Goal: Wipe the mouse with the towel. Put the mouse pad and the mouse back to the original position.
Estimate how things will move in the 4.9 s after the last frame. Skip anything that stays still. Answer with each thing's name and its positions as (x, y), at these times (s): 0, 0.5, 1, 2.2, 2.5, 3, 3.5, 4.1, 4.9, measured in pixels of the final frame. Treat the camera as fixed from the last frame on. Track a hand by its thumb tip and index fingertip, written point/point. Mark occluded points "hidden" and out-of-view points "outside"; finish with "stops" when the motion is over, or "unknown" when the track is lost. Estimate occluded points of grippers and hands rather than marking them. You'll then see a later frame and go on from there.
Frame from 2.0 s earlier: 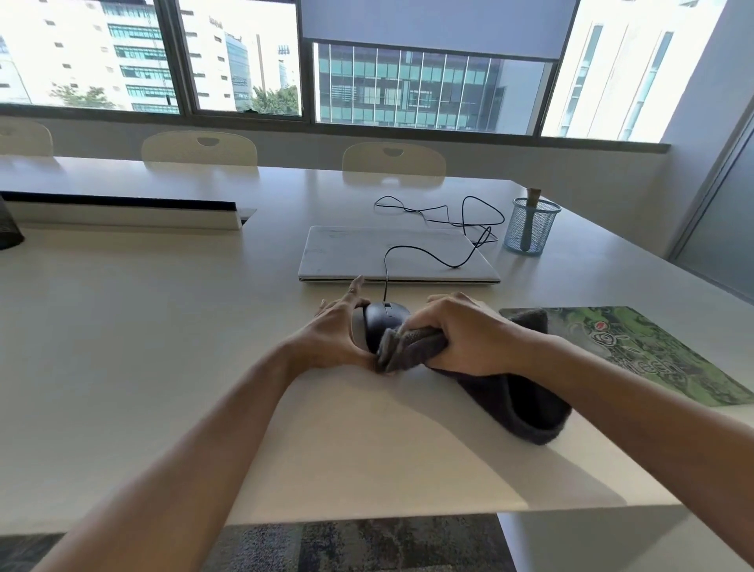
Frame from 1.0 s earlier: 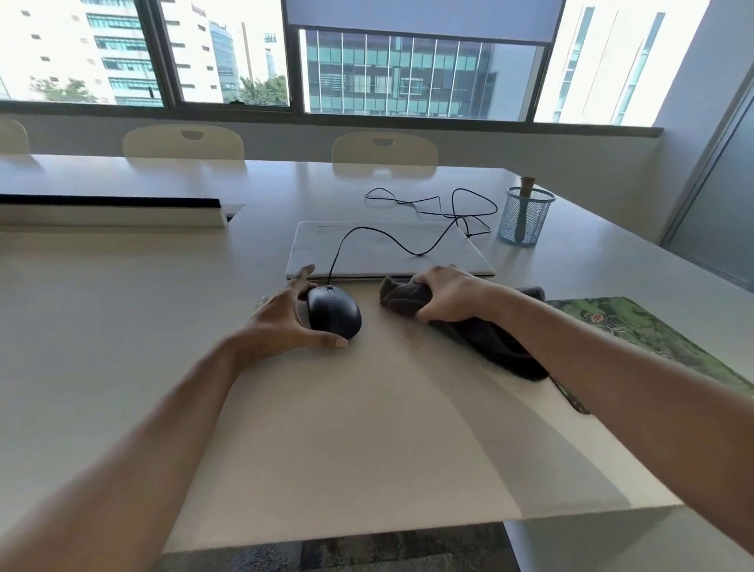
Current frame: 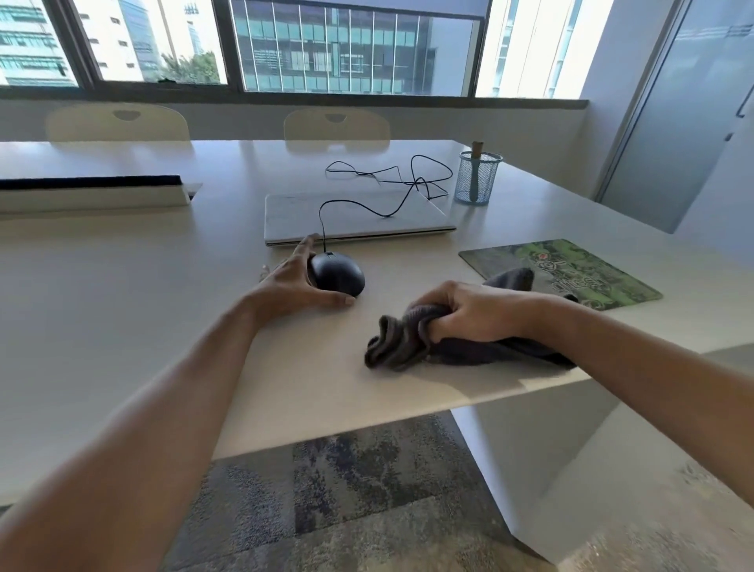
dark gray towel: (471, 340) (454, 340) (588, 413) (383, 246) (406, 221) (518, 183) (550, 186) (569, 190) (557, 190)
left hand: (353, 298)/(317, 230) (315, 268)/(280, 251) (318, 296)/(304, 276) (368, 219)/(366, 207) (385, 196)/(367, 194) (506, 135)/(532, 156) (530, 170)/(548, 175) (535, 183)/(530, 184) (542, 201)/(520, 198)
right hand: (422, 337)/(410, 343) (401, 323)/(374, 324) (563, 421)/(547, 425) (378, 195)/(372, 189) (406, 207)/(399, 214) (514, 153)/(504, 164) (560, 173)/(549, 161) (608, 182)/(611, 175) (533, 200)/(530, 195)

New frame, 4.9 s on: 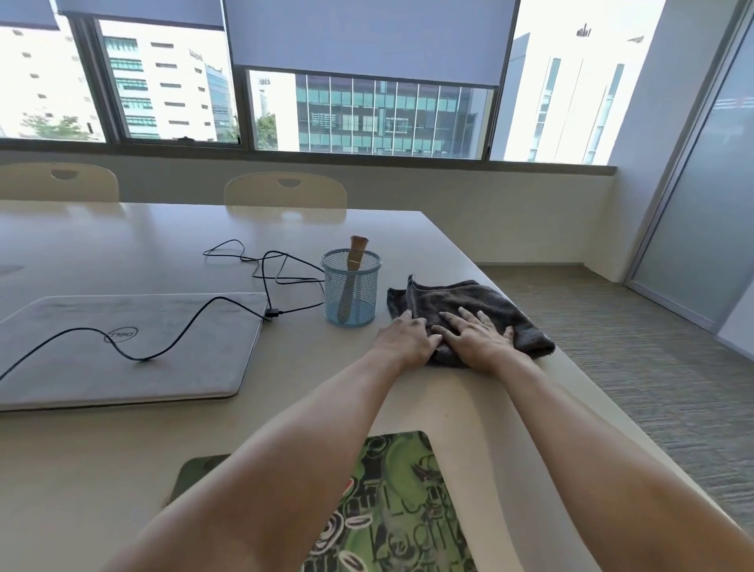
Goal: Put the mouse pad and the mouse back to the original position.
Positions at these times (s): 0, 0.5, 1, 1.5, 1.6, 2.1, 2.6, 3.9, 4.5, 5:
green Logitech mouse pad: (365, 519) (365, 519) (365, 519) (358, 523) (363, 521) (366, 522) (368, 463) (358, 421) (363, 418) (348, 434)
left hand: (441, 331)/(422, 317) (448, 352)/(417, 320) (410, 361)/(388, 340) (252, 448)/(238, 421) (231, 481)/(213, 436) (227, 530)/(190, 497) (240, 445)/(235, 390) (302, 413)/(276, 415) (307, 402)/(290, 392) (71, 350)/(94, 349)
right hand: (434, 326)/(442, 312) (438, 317)/(446, 314) (428, 330)/(431, 322) (385, 451)/(430, 441) (378, 489)/(438, 458) (377, 516)/(432, 492) (425, 424)/(445, 409) (434, 361)/(440, 345) (449, 349)/(444, 350) (185, 372)/(194, 376)

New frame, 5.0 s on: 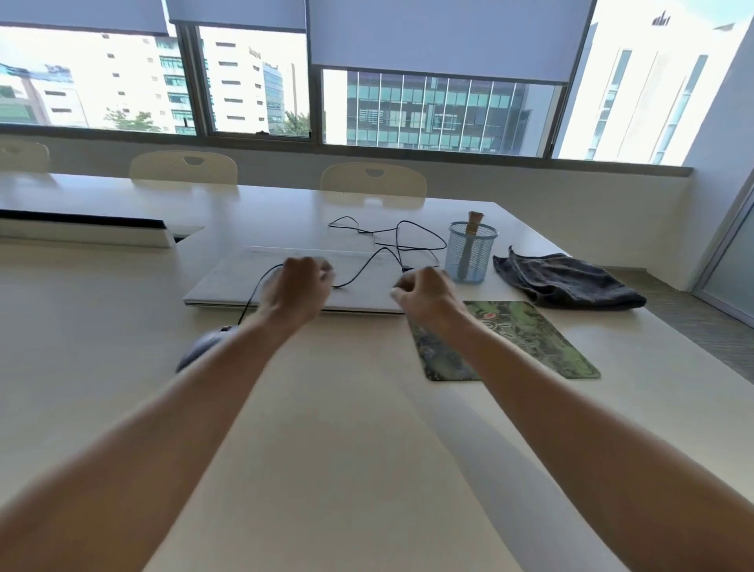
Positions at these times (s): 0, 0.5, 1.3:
black wired mouse: (205, 349) (221, 360) (404, 297)
left hand: (329, 265)/(330, 269) (171, 320)/(172, 314) (295, 322)/(287, 311)
right hand: (394, 287)/(392, 293) (158, 358)/(215, 309) (370, 308)/(390, 288)

